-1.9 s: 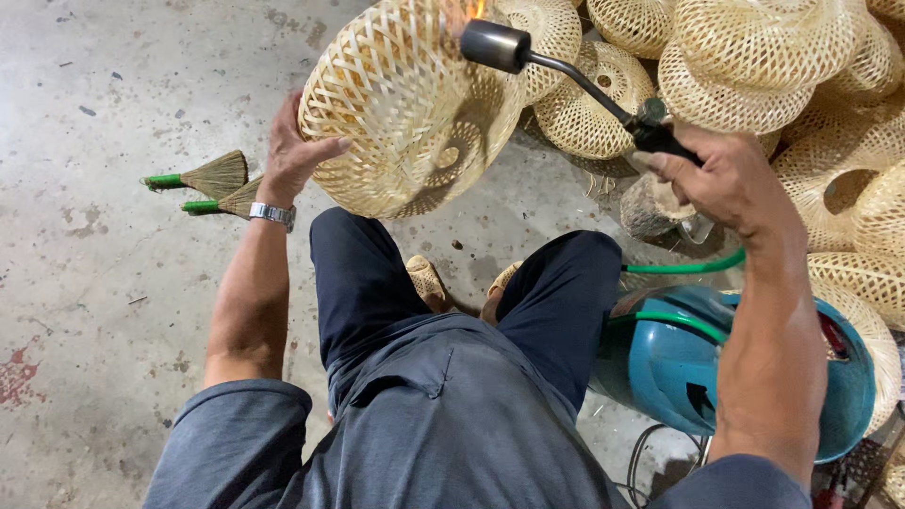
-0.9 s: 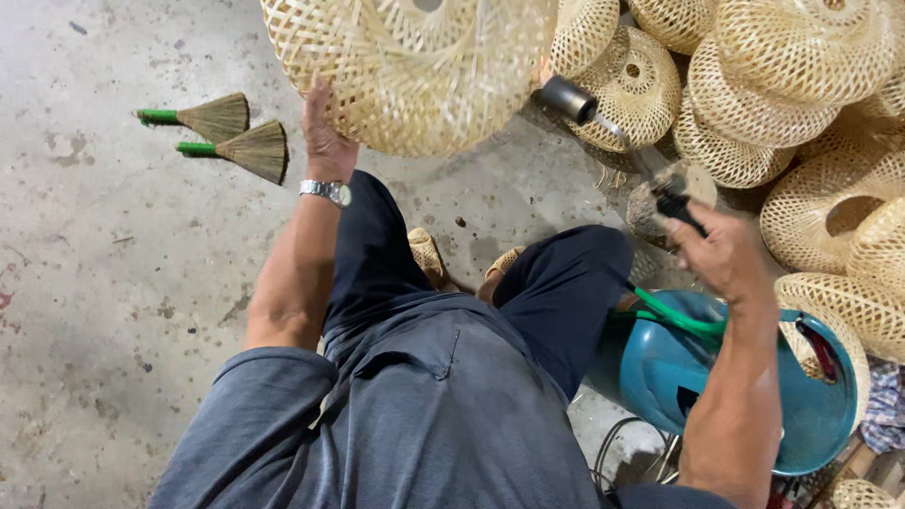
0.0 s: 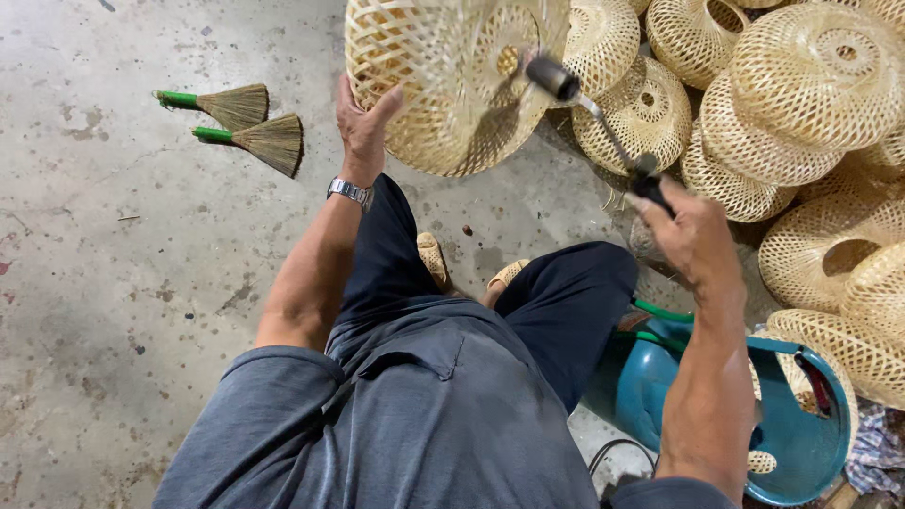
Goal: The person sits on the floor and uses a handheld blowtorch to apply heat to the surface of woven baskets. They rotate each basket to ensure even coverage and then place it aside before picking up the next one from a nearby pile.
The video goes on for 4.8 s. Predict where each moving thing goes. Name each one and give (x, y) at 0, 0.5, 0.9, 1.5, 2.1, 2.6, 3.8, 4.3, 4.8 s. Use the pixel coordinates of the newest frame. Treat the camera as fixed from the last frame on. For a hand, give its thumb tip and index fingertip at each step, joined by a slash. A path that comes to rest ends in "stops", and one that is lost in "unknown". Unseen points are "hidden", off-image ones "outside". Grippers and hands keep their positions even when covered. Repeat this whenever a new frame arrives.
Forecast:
round woven bamboo basket: (455, 71) (470, 77) (466, 84) (592, 176) (593, 203) (565, 200) (398, 19) (386, 37) (371, 34)
handheld gas blowtorch: (611, 134) (578, 125) (671, 144) (741, 111) (705, 153) (676, 148) (581, 181) (561, 163) (546, 165)
left hand: (396, 93)/(370, 59) (420, 99)/(393, 61) (368, 99)/(365, 63) (445, 156)/(443, 124) (511, 208)/(511, 188) (502, 188)/(507, 204) (340, 8)/(327, 14) (350, 15)/(364, 43) (348, 23)/(362, 40)
right hand: (630, 207)/(634, 185) (635, 196)/(642, 167) (706, 222)/(702, 231) (686, 200)/(682, 200) (656, 221)/(653, 210) (628, 213)/(626, 212) (604, 253)/(618, 249) (586, 229)/(596, 229) (578, 227)/(582, 225)

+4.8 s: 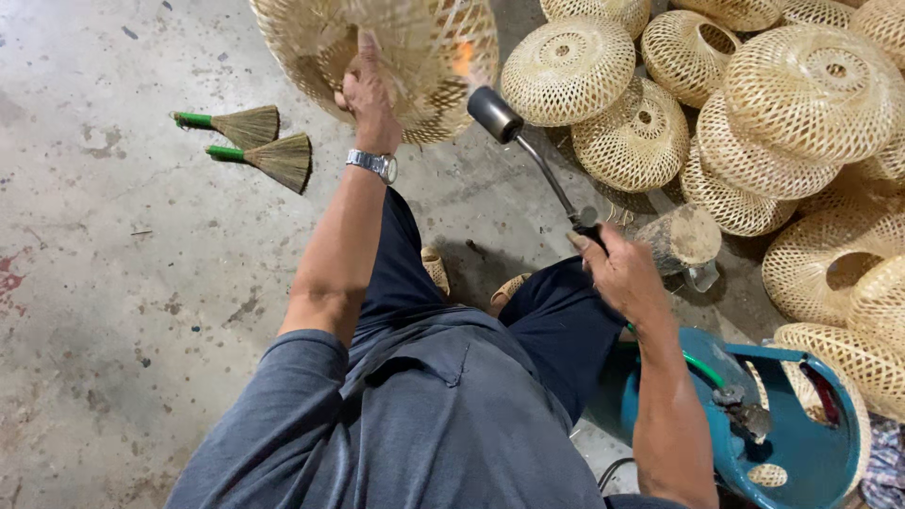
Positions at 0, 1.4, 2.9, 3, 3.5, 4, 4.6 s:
round woven bamboo basket: (385, 57) (368, 55) (392, 55) (389, 51) (390, 36) (406, 17) (437, 7)
handheld gas blowtorch: (549, 177) (550, 172) (569, 164) (563, 165) (575, 148) (619, 114) (707, 68)
left hand: (363, 46)/(375, 61) (343, 55)/(334, 60) (364, 47)/(374, 67) (371, 54)/(352, 64) (400, 45)/(376, 45) (431, 48)/(404, 34) (443, 87)/(424, 50)
right hand: (580, 237)/(585, 235) (580, 230)/(587, 226) (595, 229)/(593, 226) (590, 232)/(590, 228) (605, 218)/(604, 211) (649, 189)/(647, 191) (724, 152)/(726, 169)

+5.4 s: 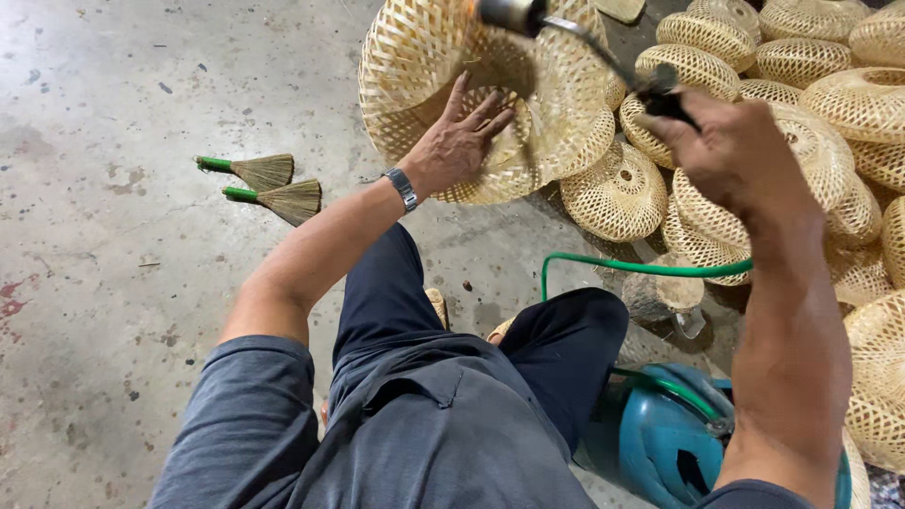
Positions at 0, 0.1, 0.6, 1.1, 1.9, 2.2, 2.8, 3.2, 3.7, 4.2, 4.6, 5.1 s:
round woven bamboo basket: (485, 88) (482, 87) (450, 85) (494, 115) (480, 124) (464, 121) (474, 115) (482, 98) (499, 100) (491, 93) (486, 111) (454, 126)
handheld gas blowtorch: (605, 57) (589, 72) (580, 108) (571, 141) (645, 147) (564, 151) (668, 148) (738, 127) (865, 80) (728, 188) (707, 174) (664, 140)
left hand: (492, 158)/(490, 139) (480, 156)/(473, 149) (459, 154)/(471, 132) (445, 165)/(444, 157) (453, 167)/(454, 157) (454, 173)/(459, 163) (447, 163)/(443, 155) (444, 170)/(439, 135) (479, 217)/(497, 185) (488, 151)/(477, 97) (432, 105)/(429, 111) (395, 109)/(434, 108)
right hand: (658, 124)/(657, 111) (649, 132)/(648, 119) (627, 167)/(634, 157) (624, 194)/(624, 179) (677, 227)/(679, 217) (608, 214)/(606, 191) (720, 215)/(719, 215) (782, 209)/(776, 224) (878, 260)/(853, 268) (765, 267)/(756, 281) (738, 250)/(730, 260) (697, 206)/(692, 222)

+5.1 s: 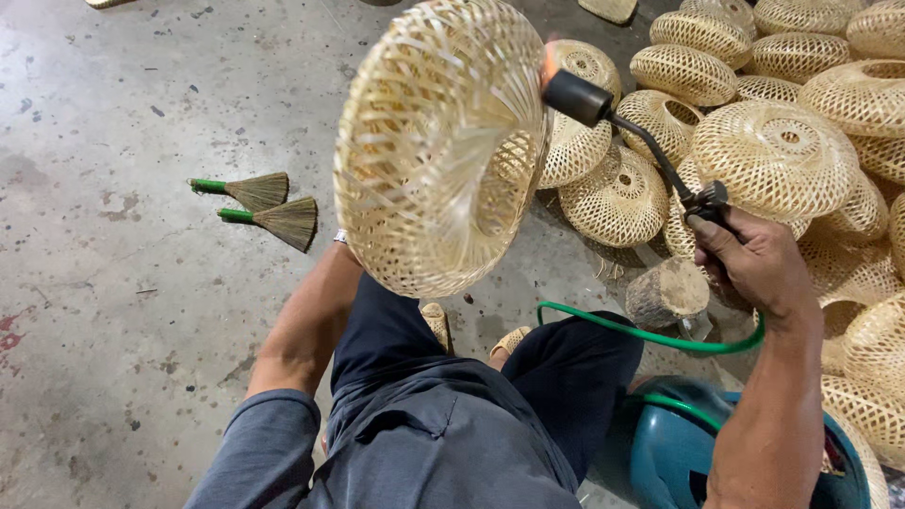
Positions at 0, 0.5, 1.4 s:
round woven bamboo basket: (443, 147) (417, 151) (399, 122)
handheld gas blowtorch: (659, 156) (612, 168) (605, 212)
left hand: (381, 134)/(421, 129) (368, 154)/(405, 146) (318, 144)/(371, 122)
right hand: (696, 223)/(692, 240) (662, 238)/(657, 245) (645, 279)/(640, 288)

